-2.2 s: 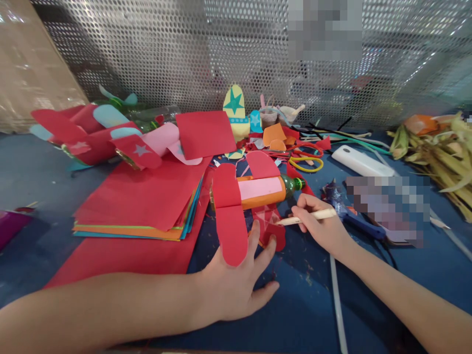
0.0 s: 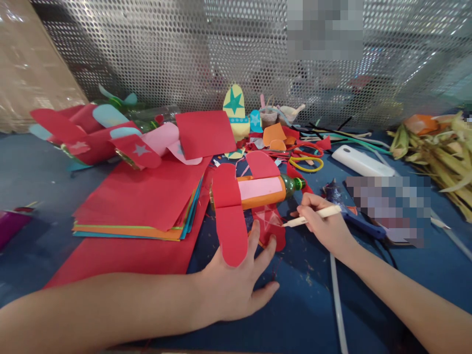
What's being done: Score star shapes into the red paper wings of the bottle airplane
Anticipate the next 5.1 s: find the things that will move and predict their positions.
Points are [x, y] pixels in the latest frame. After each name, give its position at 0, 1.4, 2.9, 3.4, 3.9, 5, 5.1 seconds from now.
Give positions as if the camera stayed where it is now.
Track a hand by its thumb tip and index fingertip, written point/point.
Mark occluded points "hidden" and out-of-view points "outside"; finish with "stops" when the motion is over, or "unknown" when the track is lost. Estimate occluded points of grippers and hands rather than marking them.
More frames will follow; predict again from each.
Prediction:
cream-white marker pen: [313, 216] [313, 216] [326, 227] [309, 227] stops
right hand: [298, 207]/[311, 219] [296, 206]/[309, 219] [304, 222]/[306, 225] [326, 217]/[313, 211] [370, 191]/[368, 194] [374, 190]/[374, 194] [376, 182]/[377, 184]

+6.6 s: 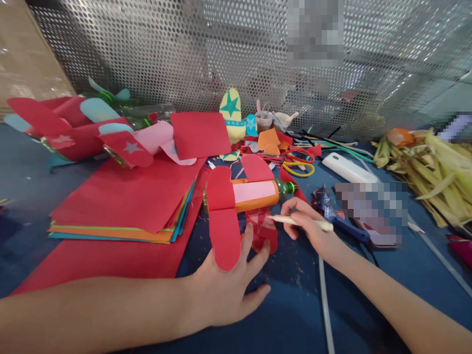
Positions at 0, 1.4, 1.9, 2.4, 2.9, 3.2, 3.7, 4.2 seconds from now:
cream-white marker pen: [301, 221] [290, 226] stops
right hand: [287, 210]/[284, 220] [276, 220]/[285, 228] stops

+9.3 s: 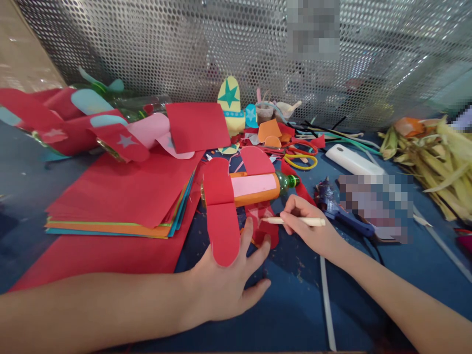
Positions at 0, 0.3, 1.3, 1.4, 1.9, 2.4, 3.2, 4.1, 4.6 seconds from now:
cream-white marker pen: [294, 220] [300, 216] [298, 211] stops
right hand: [281, 212]/[291, 221] [287, 209]/[293, 215] [290, 206]/[299, 212] stops

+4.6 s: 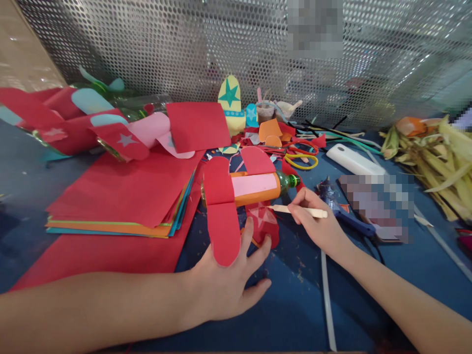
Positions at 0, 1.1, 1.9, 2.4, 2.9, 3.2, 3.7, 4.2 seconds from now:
right hand: [289, 206]/[298, 212] [288, 207]/[297, 213] [289, 206]/[297, 213] [289, 206]/[297, 212] [292, 204]/[299, 212] [293, 205]/[291, 216] [280, 211]/[287, 215] [277, 210]/[285, 213]

